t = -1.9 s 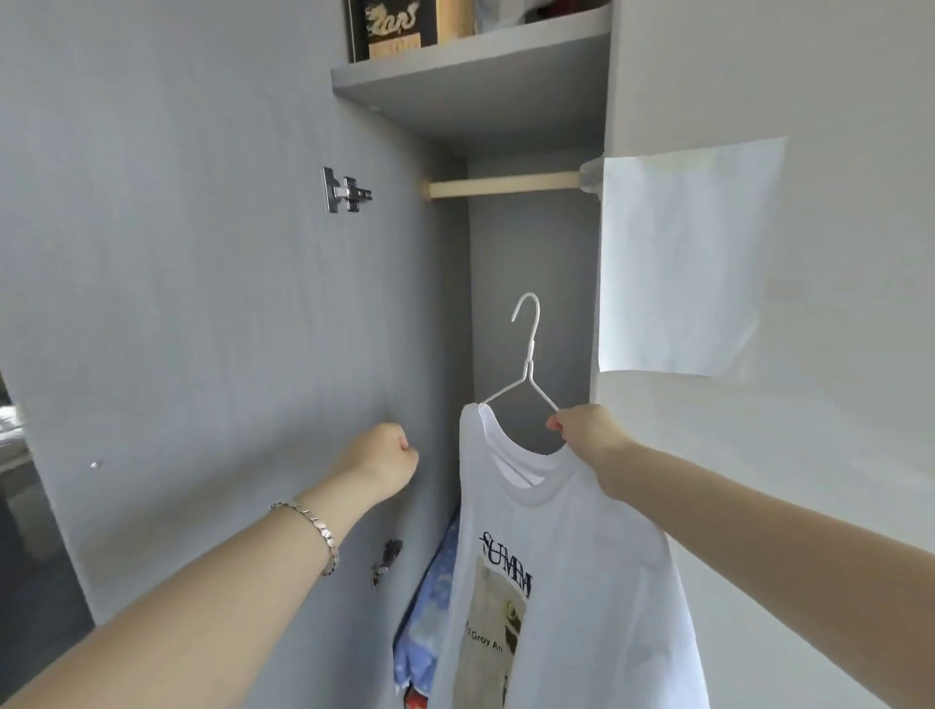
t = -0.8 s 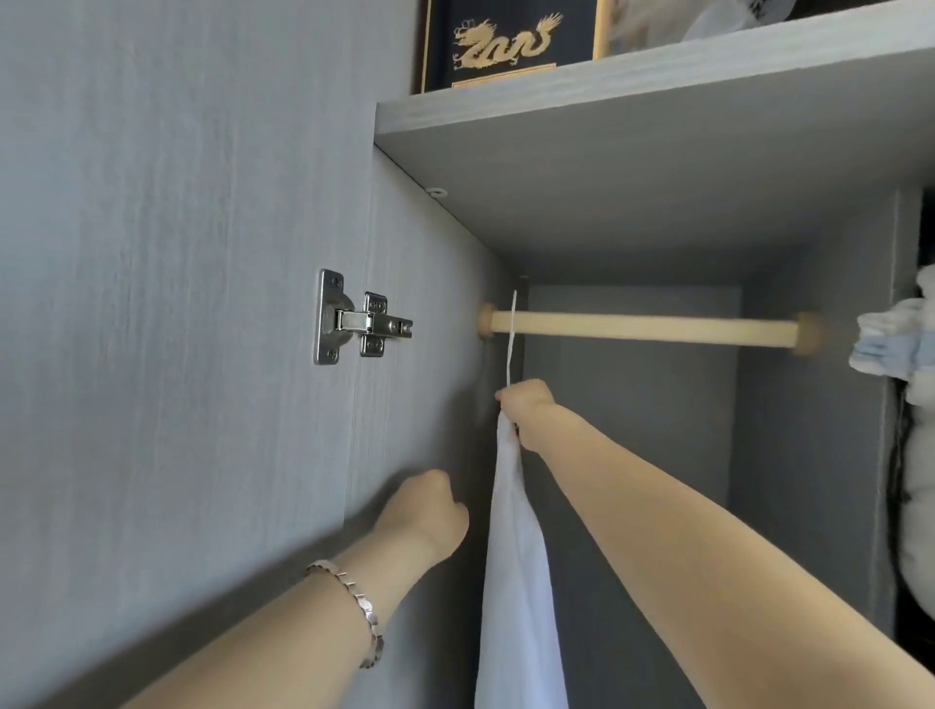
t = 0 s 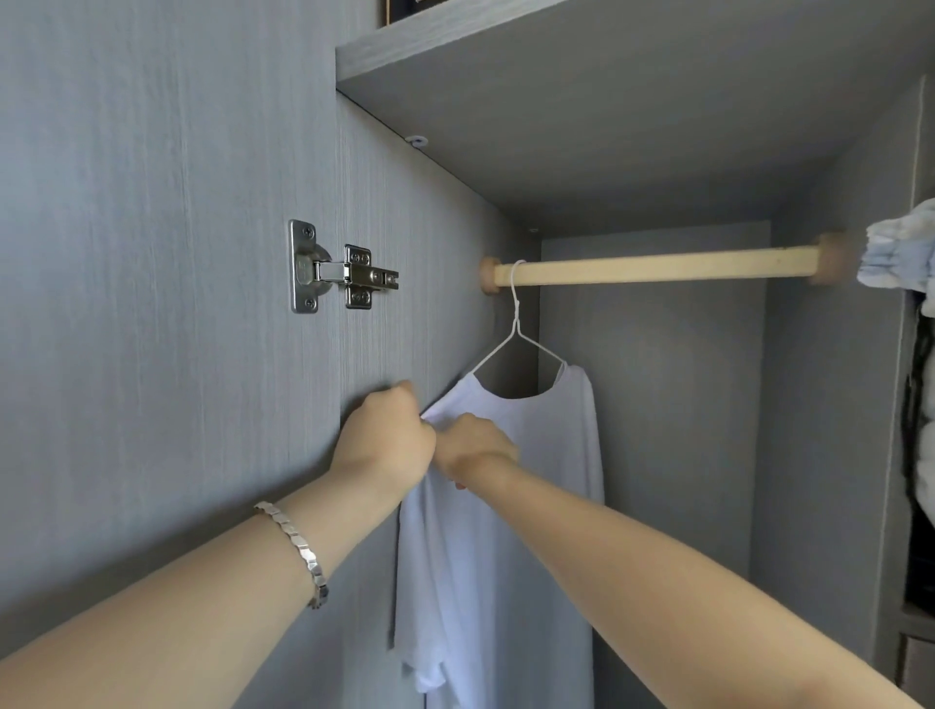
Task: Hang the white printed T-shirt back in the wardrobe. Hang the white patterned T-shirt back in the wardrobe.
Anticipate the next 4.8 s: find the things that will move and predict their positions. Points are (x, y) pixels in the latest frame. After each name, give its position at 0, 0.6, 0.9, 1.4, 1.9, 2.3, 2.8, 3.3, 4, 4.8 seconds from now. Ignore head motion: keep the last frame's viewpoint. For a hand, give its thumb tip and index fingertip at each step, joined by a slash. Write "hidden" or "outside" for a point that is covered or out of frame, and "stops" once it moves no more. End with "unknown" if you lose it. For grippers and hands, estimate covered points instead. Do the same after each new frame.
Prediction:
white T-shirt with picture print on white hanger: (504, 570) (479, 612) (479, 617) (497, 585) stops
left hand: (406, 417)/(407, 411) (365, 424)/(370, 433) (347, 451)/(366, 453) (461, 612)/(468, 622) unknown
right hand: (430, 427)/(443, 456) (394, 434)/(403, 465) (387, 490)/(403, 508) (561, 667)/(567, 705) unknown

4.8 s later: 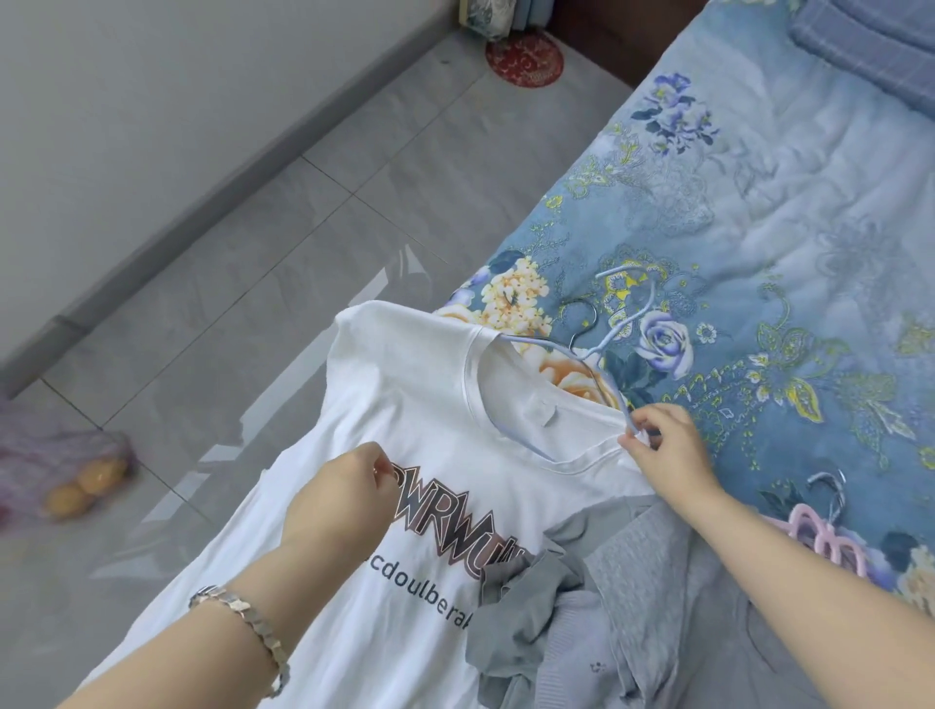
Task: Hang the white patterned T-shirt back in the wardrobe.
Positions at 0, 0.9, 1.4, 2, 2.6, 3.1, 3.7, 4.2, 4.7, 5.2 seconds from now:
white T-shirt with black lettering and tree pattern on blue hanger: (409, 563) outside hidden hidden hidden hidden hidden hidden hidden hidden

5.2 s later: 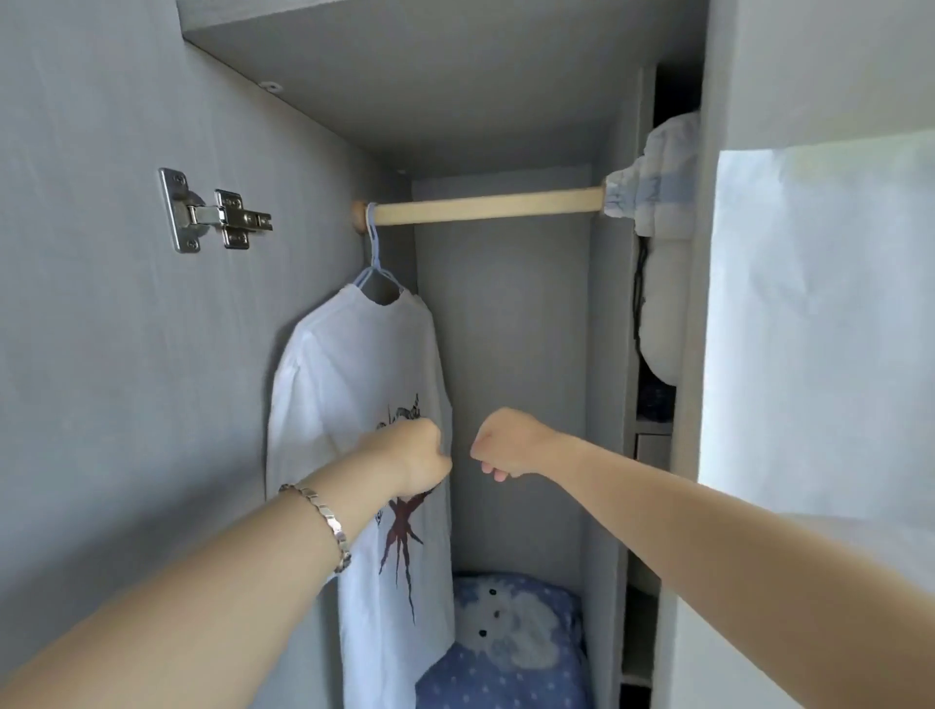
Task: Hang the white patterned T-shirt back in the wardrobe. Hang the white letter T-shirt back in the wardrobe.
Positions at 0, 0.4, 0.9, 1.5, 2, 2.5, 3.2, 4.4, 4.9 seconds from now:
left hand: (440, 454)/(431, 472) outside unknown
right hand: (483, 456)/(478, 467) outside unknown

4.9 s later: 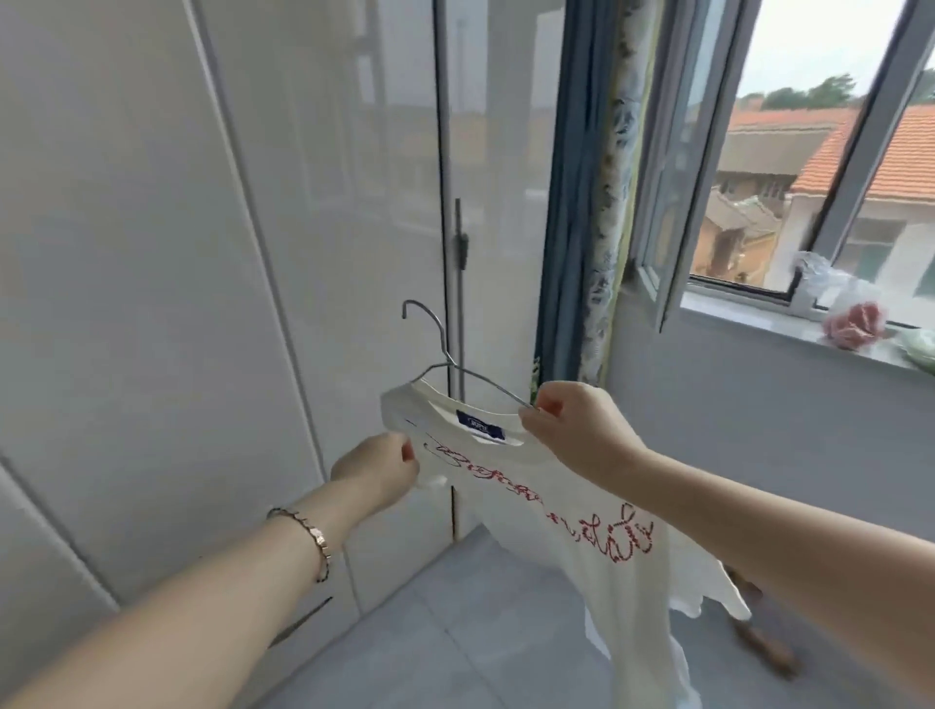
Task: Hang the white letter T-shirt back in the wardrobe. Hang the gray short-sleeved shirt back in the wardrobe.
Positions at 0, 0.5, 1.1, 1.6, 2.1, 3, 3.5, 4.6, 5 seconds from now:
white T-shirt with red lettering on metal hanger: (577, 548) outside outside outside outside hidden hidden hidden hidden
left hand: (409, 453)/(411, 462) outside unknown
right hand: (525, 408)/(550, 432) outside unknown

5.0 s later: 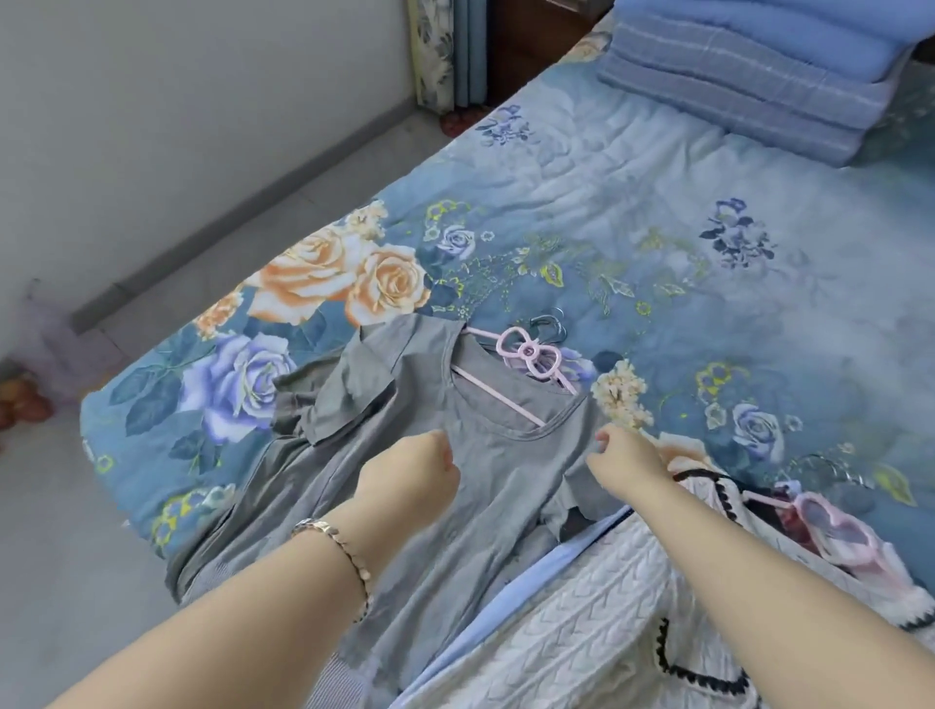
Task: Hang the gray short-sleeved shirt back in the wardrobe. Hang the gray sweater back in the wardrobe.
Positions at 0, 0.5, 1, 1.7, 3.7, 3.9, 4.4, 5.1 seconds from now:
gray short-sleeved shirt on pink bow hanger: (460, 504) (471, 488) (427, 479) hidden hidden hidden hidden hidden
left hand: (439, 453)/(446, 455) (437, 428)/(443, 434) (358, 449)/(370, 448) unknown
right hand: (597, 450)/(588, 444) (573, 393)/(579, 392) (521, 353)/(521, 353) unknown

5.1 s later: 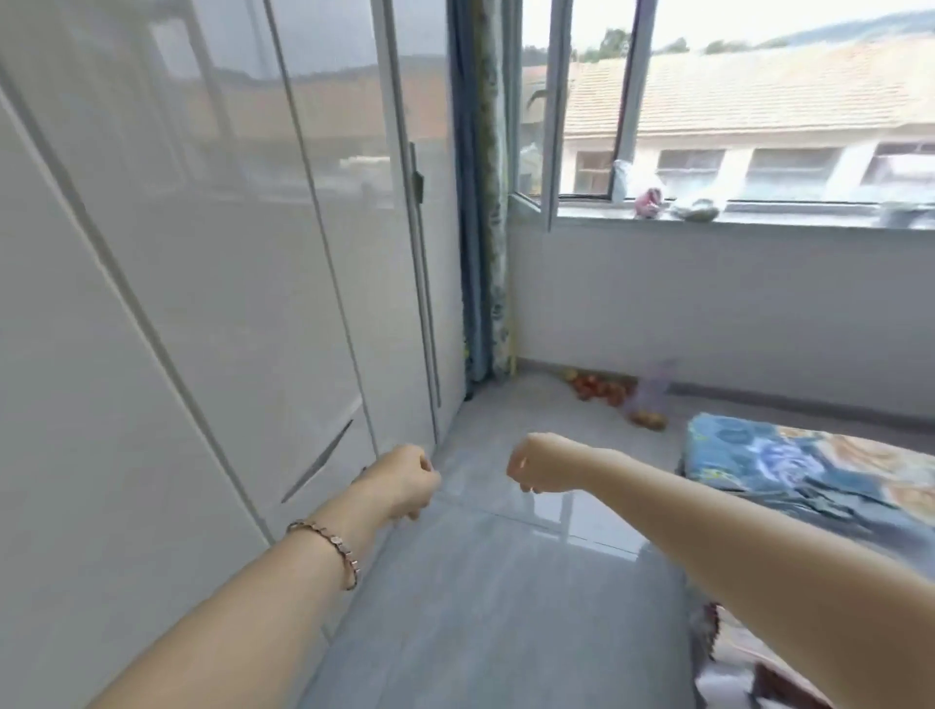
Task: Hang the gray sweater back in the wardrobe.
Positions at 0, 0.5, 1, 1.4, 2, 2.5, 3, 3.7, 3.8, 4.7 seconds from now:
gray speckled sweater on metal hanger: (862, 541) (862, 541) (862, 541) (862, 541) (932, 598) outside (897, 432) (631, 397) (570, 401) outside
left hand: (427, 479)/(430, 489) (703, 405)/(704, 413) (891, 446)/(888, 454) outside outside (911, 504)/(914, 509) (782, 380)/(788, 383) (538, 347)/(536, 355) (474, 367)/(479, 382) unknown
right hand: (518, 470)/(514, 476) (818, 466)/(805, 479) outside outside outside outside (918, 385)/(908, 390) (644, 274)/(640, 281) (582, 281)/(581, 288) unknown

